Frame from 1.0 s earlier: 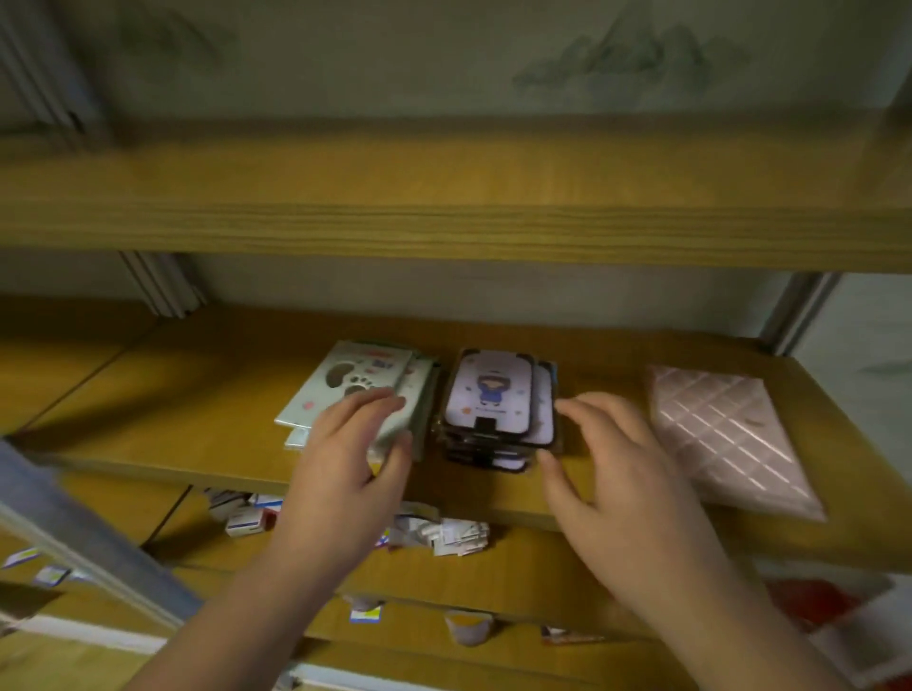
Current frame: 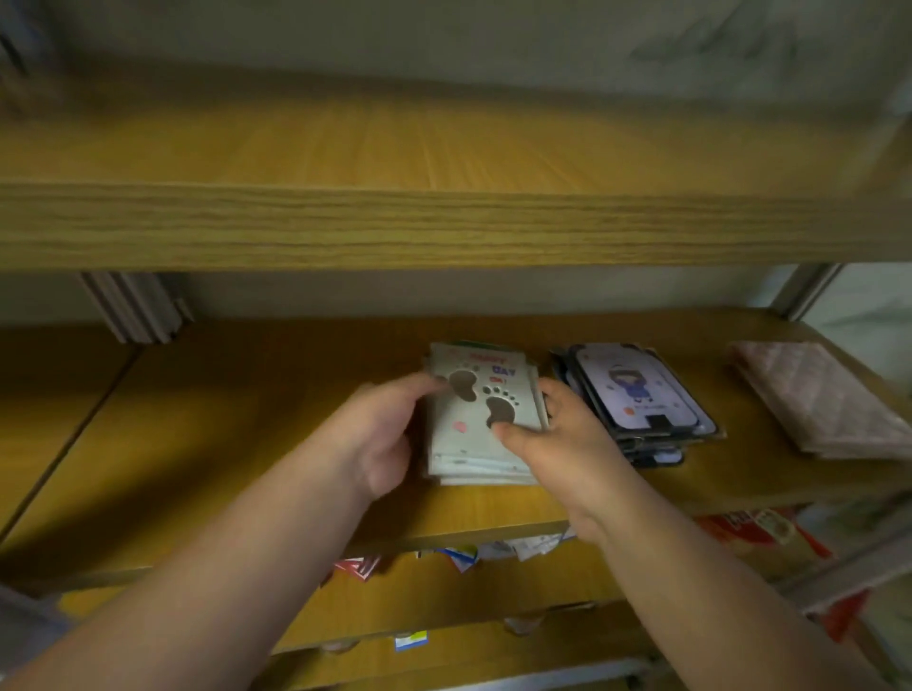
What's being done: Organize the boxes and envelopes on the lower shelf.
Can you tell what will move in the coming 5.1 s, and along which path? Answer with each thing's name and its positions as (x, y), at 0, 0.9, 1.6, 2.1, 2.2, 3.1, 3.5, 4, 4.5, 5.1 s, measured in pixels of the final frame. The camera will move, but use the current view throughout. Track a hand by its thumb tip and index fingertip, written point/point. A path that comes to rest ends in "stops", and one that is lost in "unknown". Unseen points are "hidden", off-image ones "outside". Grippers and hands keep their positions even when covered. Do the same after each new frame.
stack of pale green footprint-print card holders: (482, 412) (482, 386) (446, 414) (427, 413) stops
stack of purple cartoon card holders: (636, 399) (636, 399) (636, 399) (632, 393) (639, 393) (660, 376) (614, 387) (582, 396) stops
stack of pink quilted envelopes: (824, 398) (824, 398) (824, 398) (824, 398) (824, 398) (824, 398) (824, 398) (805, 397) (782, 400) (819, 375)
left hand: (450, 385)/(457, 385) (463, 436)/(440, 364) (454, 389)/(404, 352) (638, 383)/(620, 388) (643, 375)/(638, 386) (685, 428)/(649, 360) (640, 394)/(607, 411) (771, 379)/(721, 338) (839, 391)/(792, 388) (889, 403)/(847, 340)
right hand: (489, 426)/(507, 382) (477, 423)/(504, 371) (551, 381)/(557, 345) (647, 396)/(631, 380) (660, 399)/(643, 380) (667, 413)/(688, 368) (617, 374)/(615, 384) (849, 353)/(836, 361) (876, 409)/(853, 407) (905, 400)/outside

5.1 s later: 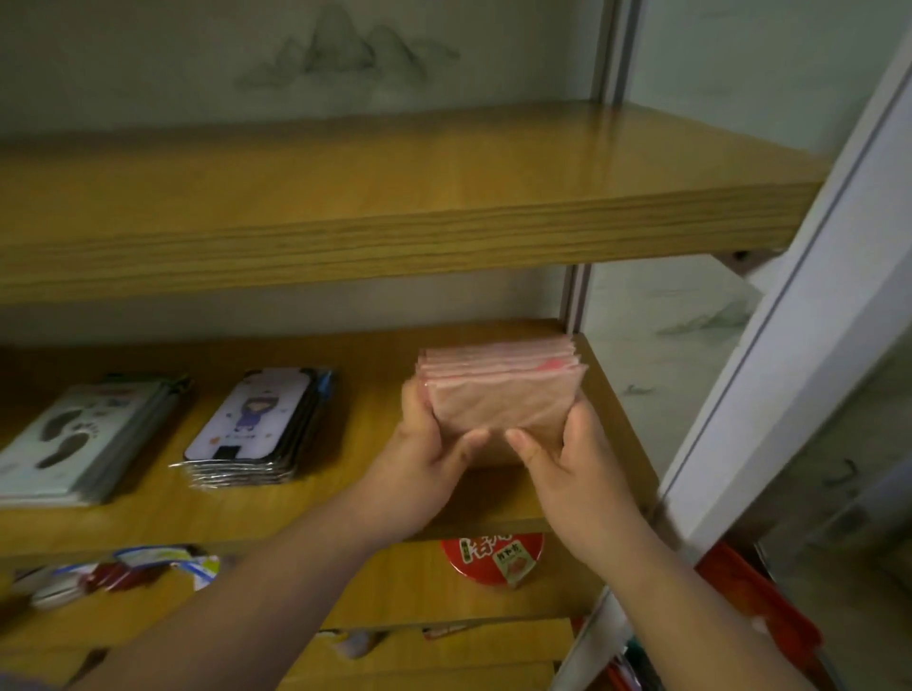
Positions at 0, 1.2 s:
left hand: (484, 433)/(452, 362) (479, 395)/(444, 405)
right hand: (504, 429)/(534, 375) (501, 399)/(514, 414)

